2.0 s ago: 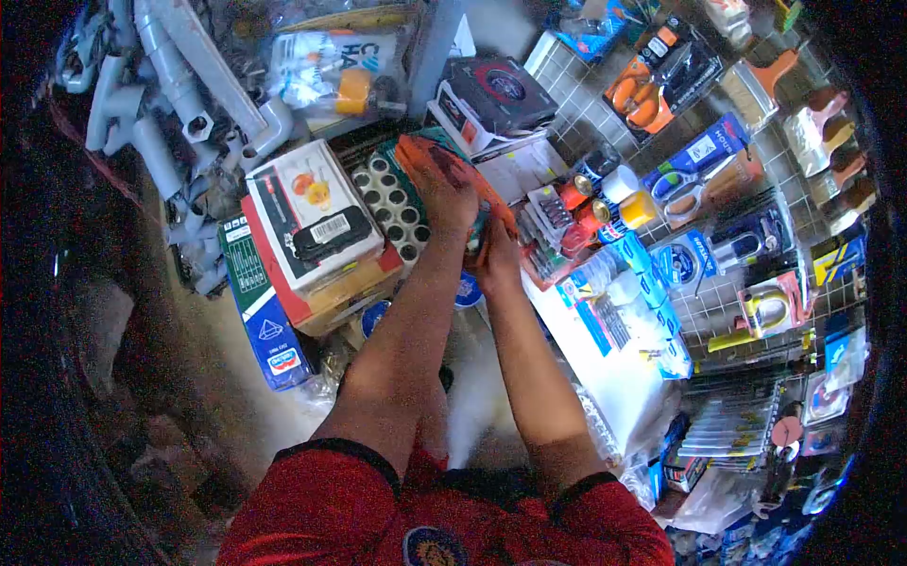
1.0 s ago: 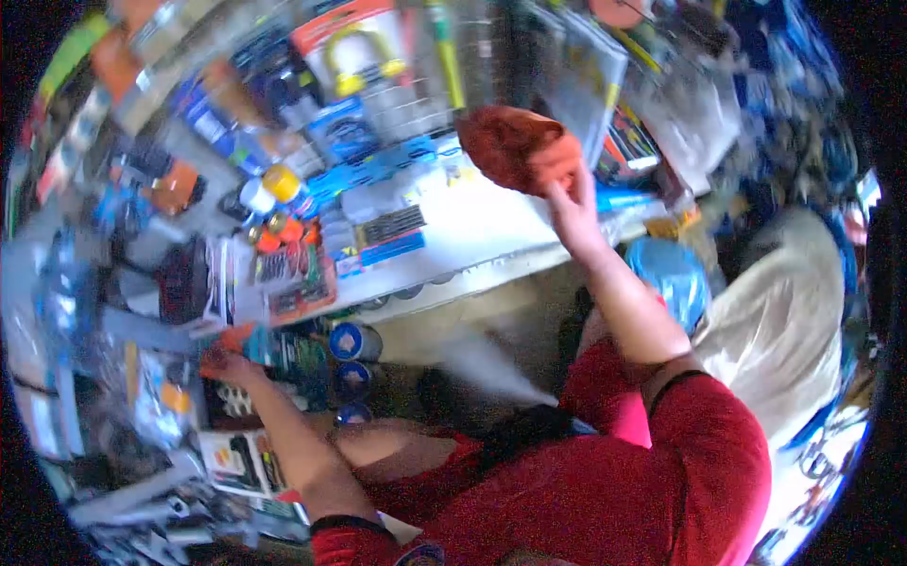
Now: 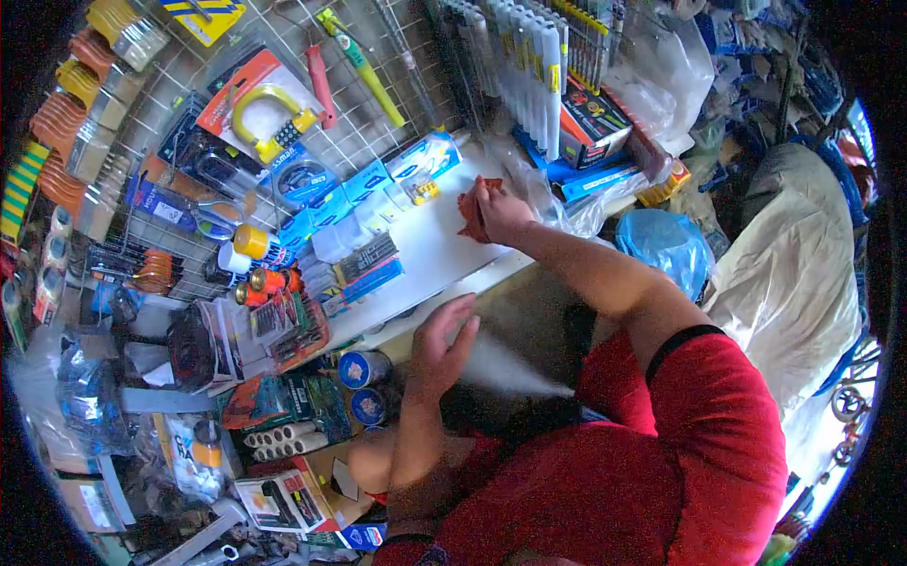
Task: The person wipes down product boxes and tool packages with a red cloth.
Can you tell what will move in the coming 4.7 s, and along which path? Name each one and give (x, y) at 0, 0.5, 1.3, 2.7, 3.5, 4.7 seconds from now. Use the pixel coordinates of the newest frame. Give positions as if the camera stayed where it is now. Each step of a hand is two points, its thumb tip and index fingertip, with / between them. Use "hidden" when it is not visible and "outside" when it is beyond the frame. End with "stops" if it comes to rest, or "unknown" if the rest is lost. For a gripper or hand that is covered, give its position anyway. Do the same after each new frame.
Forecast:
red cloth: (479, 208) (470, 171) (478, 178) (468, 170) (488, 171) (489, 203)
left hand: (473, 321)/(468, 298) (499, 314)/(493, 285) (513, 305)/(506, 274) (517, 327)/(511, 292) (484, 361)/(477, 330) (494, 363)/(489, 334)
right hand: (473, 217)/(478, 189) (476, 182)/(478, 171) (484, 182)/(489, 178) (472, 186)/(473, 186) (492, 183)/(499, 178) (496, 210)/(503, 206)

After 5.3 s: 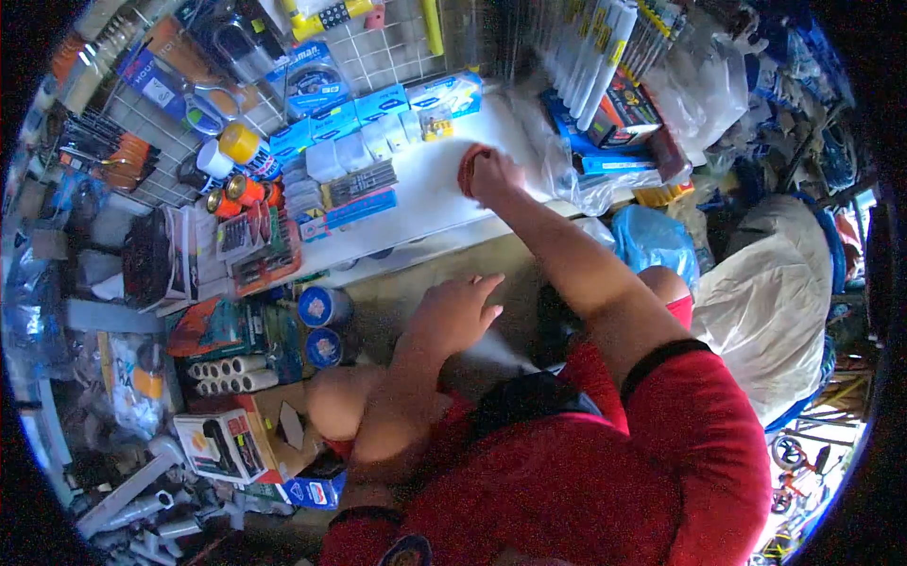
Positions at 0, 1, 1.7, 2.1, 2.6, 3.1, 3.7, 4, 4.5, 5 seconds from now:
red cloth: (475, 171) (459, 189) (475, 182) (478, 190) (479, 242) (468, 204) (336, 261) (376, 256) (379, 255) (375, 267)
left hand: (497, 309)/(495, 278) (480, 326)/(476, 298) (487, 333)/(477, 322) (496, 333)/(485, 321) (487, 320)/(474, 306) (495, 322)/(485, 309) (478, 272)/(479, 249) (488, 273)/(490, 252) (482, 307)/(477, 283) (486, 328)/(487, 306)
right hand: (477, 185)/(482, 176) (466, 188)/(471, 185) (472, 175)/(479, 173) (469, 177)/(481, 176) (475, 246)/(478, 228) (454, 229)/(455, 196) (343, 289)/(321, 272) (377, 275)/(361, 261) (390, 266)/(364, 253) (377, 265)/(374, 258)

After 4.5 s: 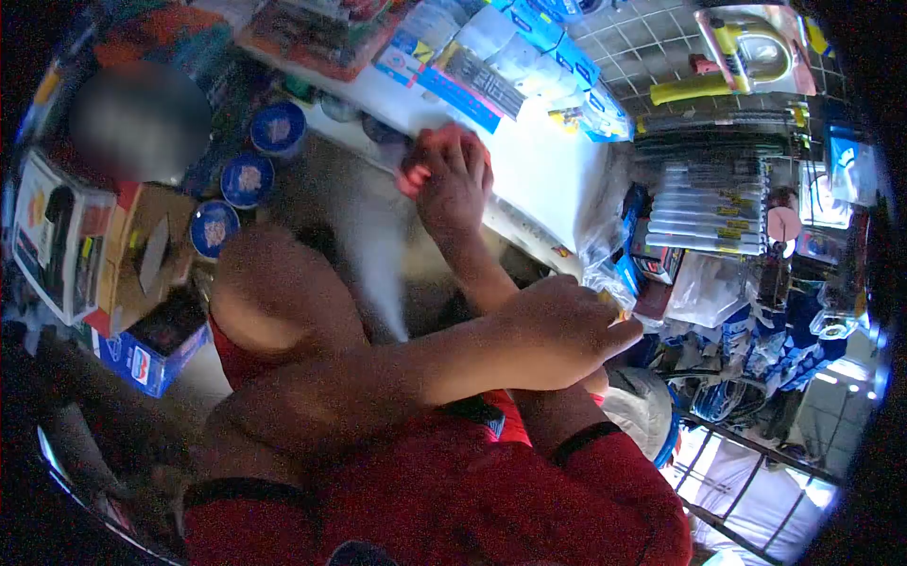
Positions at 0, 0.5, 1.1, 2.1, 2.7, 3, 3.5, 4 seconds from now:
red cloth: (442, 160) (420, 164) (422, 180) (617, 266) (660, 340) (649, 323) (699, 323) (678, 326)
left hand: (612, 351)/(618, 328) (600, 369)/(609, 351) (606, 368)/(607, 349) (581, 302)/(584, 268) (677, 357)/(688, 295) (671, 311)/(669, 296) (695, 359)/(717, 338) (665, 339)/(683, 327)
right hand: (438, 179)/(432, 144) (428, 165)/(427, 154) (452, 188)/(453, 170) (635, 256)/(657, 248) (673, 341)/(667, 260) (651, 349)/(637, 326) (687, 310)/(693, 284) (686, 330)/(684, 298)

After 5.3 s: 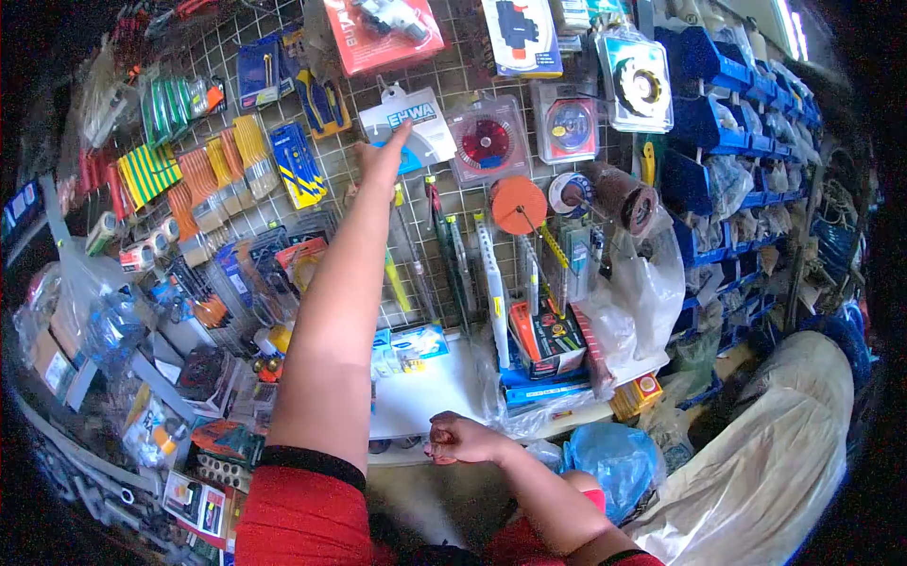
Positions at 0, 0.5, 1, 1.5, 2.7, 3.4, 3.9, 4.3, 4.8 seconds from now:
red cloth: (441, 443) (444, 447) (450, 446) (466, 452) (475, 457) (436, 445) (430, 424) (416, 412) (370, 408)
white and blue EHWA package: (407, 132) (405, 135) (409, 134) (400, 134) (422, 311) (402, 417) (405, 406) (387, 403) (377, 398)
left hand: (408, 127)/(365, 146) (392, 123)/(383, 140) (387, 126)/(387, 130) (367, 121)/(382, 131) (345, 294)/(368, 274) (386, 408)/(387, 408) (393, 411)/(383, 403) (368, 409)/(372, 401) (340, 409)/(376, 395)
right hand: (427, 447)/(447, 446) (429, 450)/(443, 449) (435, 446)/(451, 446) (437, 450)/(452, 449) (445, 449)/(461, 454) (414, 433)/(420, 430) (414, 412)/(421, 415) (403, 408)/(412, 399) (353, 447)/(355, 404)

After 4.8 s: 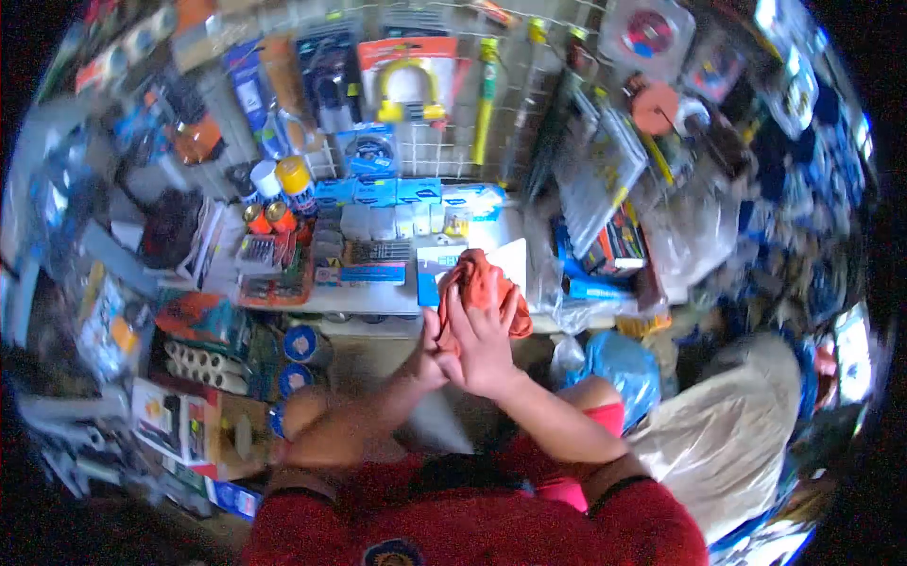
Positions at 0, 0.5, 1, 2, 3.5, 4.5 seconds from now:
red cloth: (482, 294) (497, 313) (532, 301) (531, 300) (545, 300) (658, 84)
white and blue EHWA package: (468, 275) (448, 289) (463, 322) (475, 331) (472, 354) (684, 1)
left hand: (426, 291)/(467, 271) (411, 326)/(451, 292) (445, 303)/(445, 290) (469, 356)/(490, 300) (448, 398)/(487, 315) (453, 300)/(439, 269)
right hand: (445, 348)/(460, 286) (464, 358)/(478, 308) (543, 293)/(521, 264) (534, 317)/(513, 300) (530, 304)/(537, 273) (704, 30)/(691, 28)

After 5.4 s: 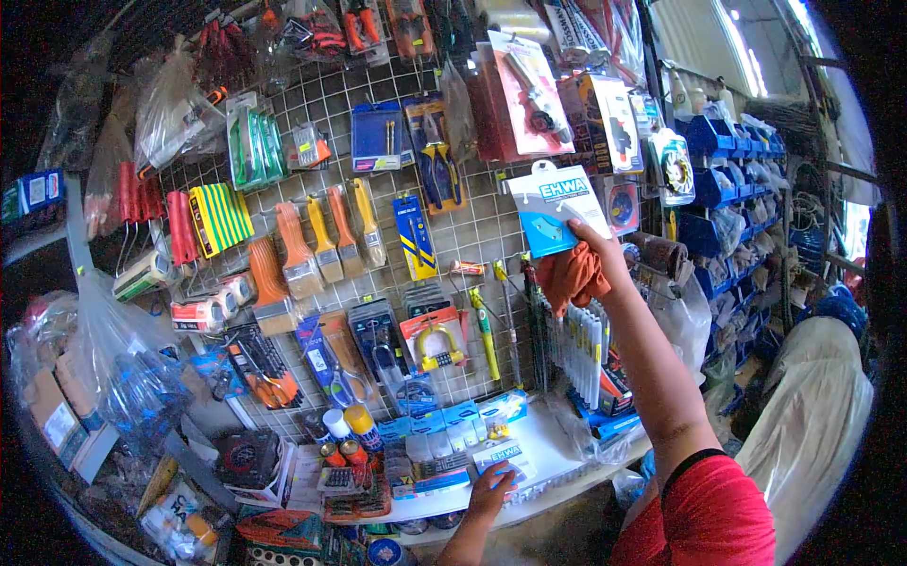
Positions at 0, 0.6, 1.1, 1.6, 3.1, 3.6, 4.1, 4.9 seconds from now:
red cloth: (571, 276) (574, 364) (525, 482) (539, 468) (523, 436) (525, 450) (550, 449) (519, 453)
white and blue EHWA package: (558, 208) (532, 219) stops
white and blue EHWA package: (500, 463) (500, 463) (511, 466) (520, 453) (528, 497) (520, 514) (495, 492) (523, 509)
left hand: (513, 473)/(507, 464) (500, 471)/(495, 463) (440, 453)/(441, 448) (465, 466)/(464, 461) (531, 484)/(527, 467) (500, 487)/(517, 474) (470, 472)/(479, 466) (502, 488)/(509, 464)
right hand: (576, 221)/(568, 217) (560, 308)/(547, 339) (498, 466)/(518, 475) (524, 453)/(527, 453) (525, 462)/(514, 447) (539, 478)/(524, 460) (561, 428)/(545, 429) (521, 491)/(510, 458)

